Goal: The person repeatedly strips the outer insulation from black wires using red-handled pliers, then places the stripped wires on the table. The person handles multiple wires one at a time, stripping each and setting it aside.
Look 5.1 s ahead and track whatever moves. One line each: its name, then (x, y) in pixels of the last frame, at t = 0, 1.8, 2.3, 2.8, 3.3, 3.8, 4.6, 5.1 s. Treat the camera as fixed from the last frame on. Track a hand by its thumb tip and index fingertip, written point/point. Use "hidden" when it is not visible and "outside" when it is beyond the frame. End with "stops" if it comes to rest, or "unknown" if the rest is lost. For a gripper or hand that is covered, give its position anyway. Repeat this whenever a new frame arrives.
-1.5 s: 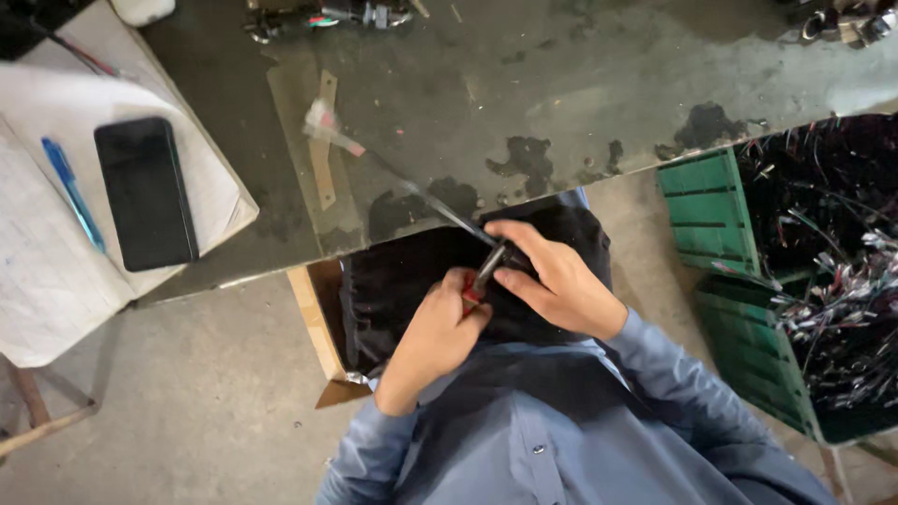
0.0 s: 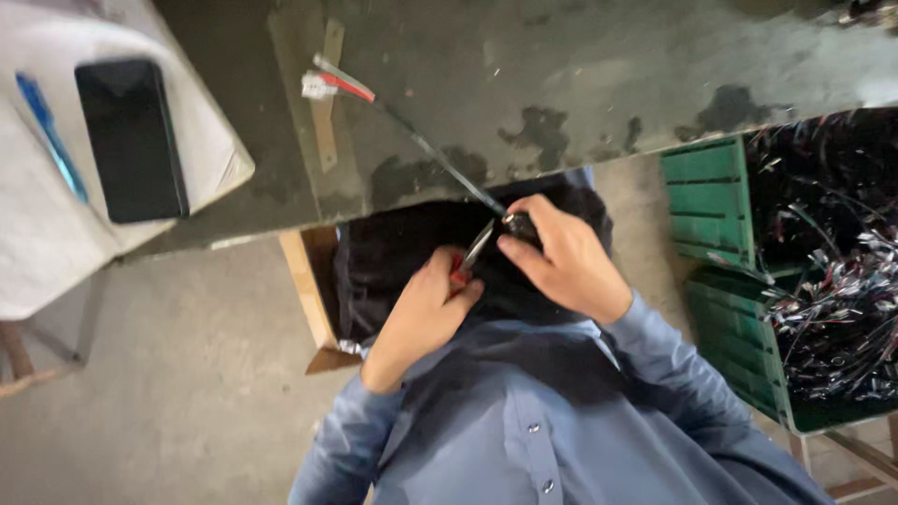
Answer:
red-handled needle-nose pliers: (462, 274) (433, 67) (436, 68) (430, 85) (442, 143) (447, 89) (451, 108) (451, 108)
black ignition switch with sleeved cable: hidden hidden hidden hidden hidden hidden (556, 184) (514, 168)
left hand: (475, 289)/(460, 269) (458, 75)/(414, 23) (465, 69)/(419, 22) (459, 80)/(415, 38) (445, 169)/(430, 135) (449, 104)/(438, 55) (508, 212)/(509, 206) (489, 207)/(499, 229)

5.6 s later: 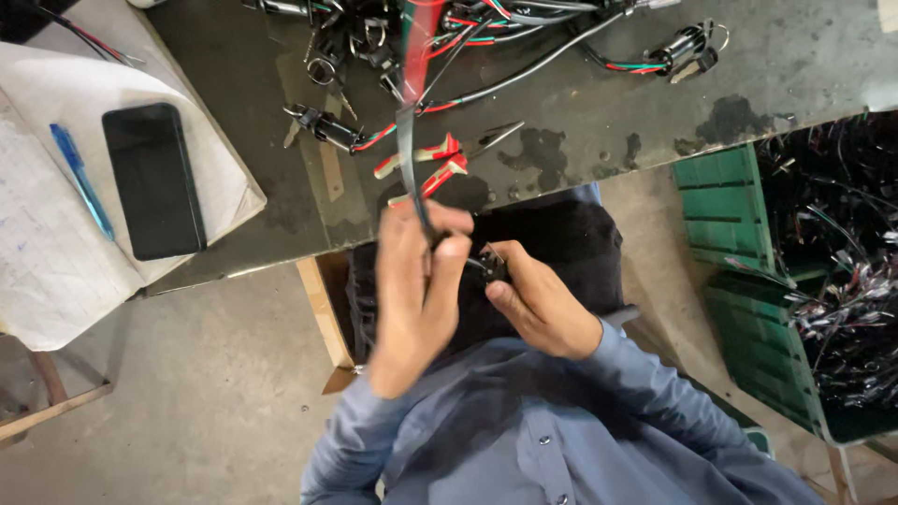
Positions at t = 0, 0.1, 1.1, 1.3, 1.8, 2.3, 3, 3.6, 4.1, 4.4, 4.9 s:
red-handled needle-nose pliers: (446, 157) (446, 157) (446, 157) (446, 157) (445, 207) (504, 268) (487, 279) (488, 279) (493, 281) (479, 269) (497, 293)
black ignition switch with sleeved cable: (418, 196) (424, 190) (424, 215) (425, 236) (548, 146) (470, 202) (449, 203) (458, 251) (452, 268) (442, 201) (433, 305)
left hand: (446, 241)/(447, 231) (465, 245)/(457, 221) (501, 286)/(511, 253) (502, 283)/(508, 269) (468, 227)/(453, 205) (522, 278)/(511, 258) (504, 284)/(487, 265) (513, 275)/(509, 243) (513, 271)/(503, 247) (494, 275)/(477, 259) (525, 279)/(507, 258)
right hand: (487, 284)/(486, 256) (492, 278)/(490, 250) (511, 281)/(513, 257) (515, 291)/(513, 288) (552, 233)/(555, 196) (537, 276)/(523, 226) (521, 263)/(524, 232) (538, 316)/(537, 283) (533, 316)/(539, 283) (511, 261)/(523, 239) (542, 351)/(541, 309)

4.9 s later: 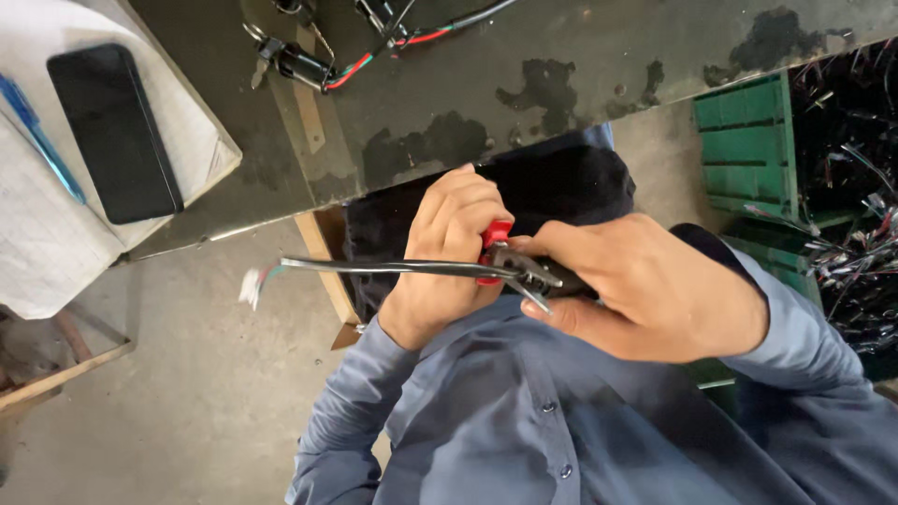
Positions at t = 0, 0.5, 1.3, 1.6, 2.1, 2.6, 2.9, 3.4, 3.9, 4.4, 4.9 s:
red-handled needle-nose pliers: (494, 254) (488, 247) (433, 66) stops
black ignition switch with sleeved cable: (421, 268) (432, 176) hidden hidden hidden hidden hidden hidden hidden hidden hidden
black ignition switch with sleeved cable: hidden hidden outside (359, 31) (534, 208) (444, 167) (325, 217) (414, 165) (451, 166) (420, 177) (528, 90)
left hand: (522, 237)/(500, 214) (504, 245)/(485, 229) outside (292, 115)/(320, 121) (501, 232)/(506, 231) (436, 213)/(470, 233) (359, 226)/(412, 234) (476, 225)/(449, 183) (483, 237)/(470, 194) (498, 253)/(508, 216) (474, 126)/(414, 58)
right hand: (538, 314)/(537, 269) (513, 230)/(528, 209) (539, 24)/outside outside (539, 187)/(540, 185) (482, 282)/(469, 230) (480, 241)/(489, 202) (491, 240)/(491, 201) (494, 236)/(496, 194) (510, 245)/(514, 227) (539, 202)/(544, 165)

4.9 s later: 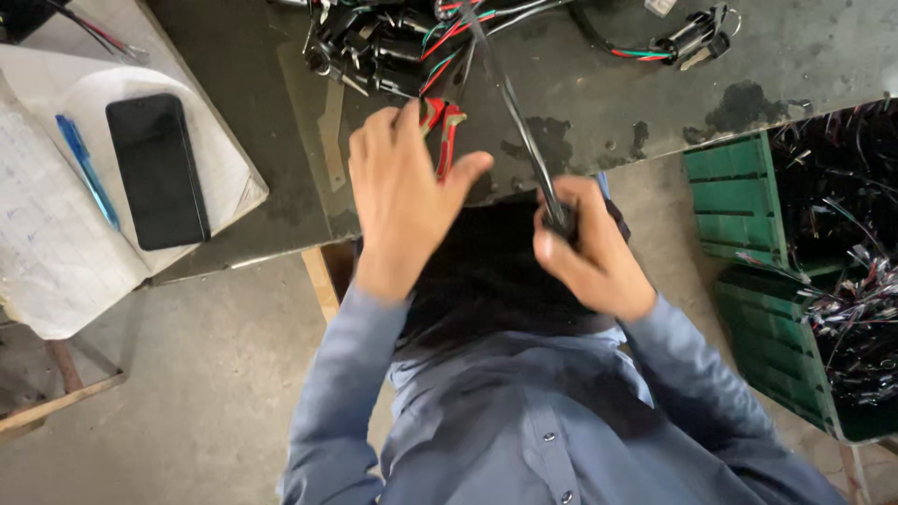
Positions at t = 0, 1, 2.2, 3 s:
red-handled needle-nose pliers: (443, 119) (486, 279) (487, 274) (445, 125)
black ignition switch with sleeved cable: (529, 143) (456, 198) (446, 213) hidden
left hand: (480, 173)/(429, 115) (490, 285)/(477, 269) (502, 284)/(488, 265) (487, 58)/(453, 42)
right hand: (541, 241)/(544, 207) (519, 264)/(513, 236) (515, 275)/(528, 255) (510, 250)/(517, 206)

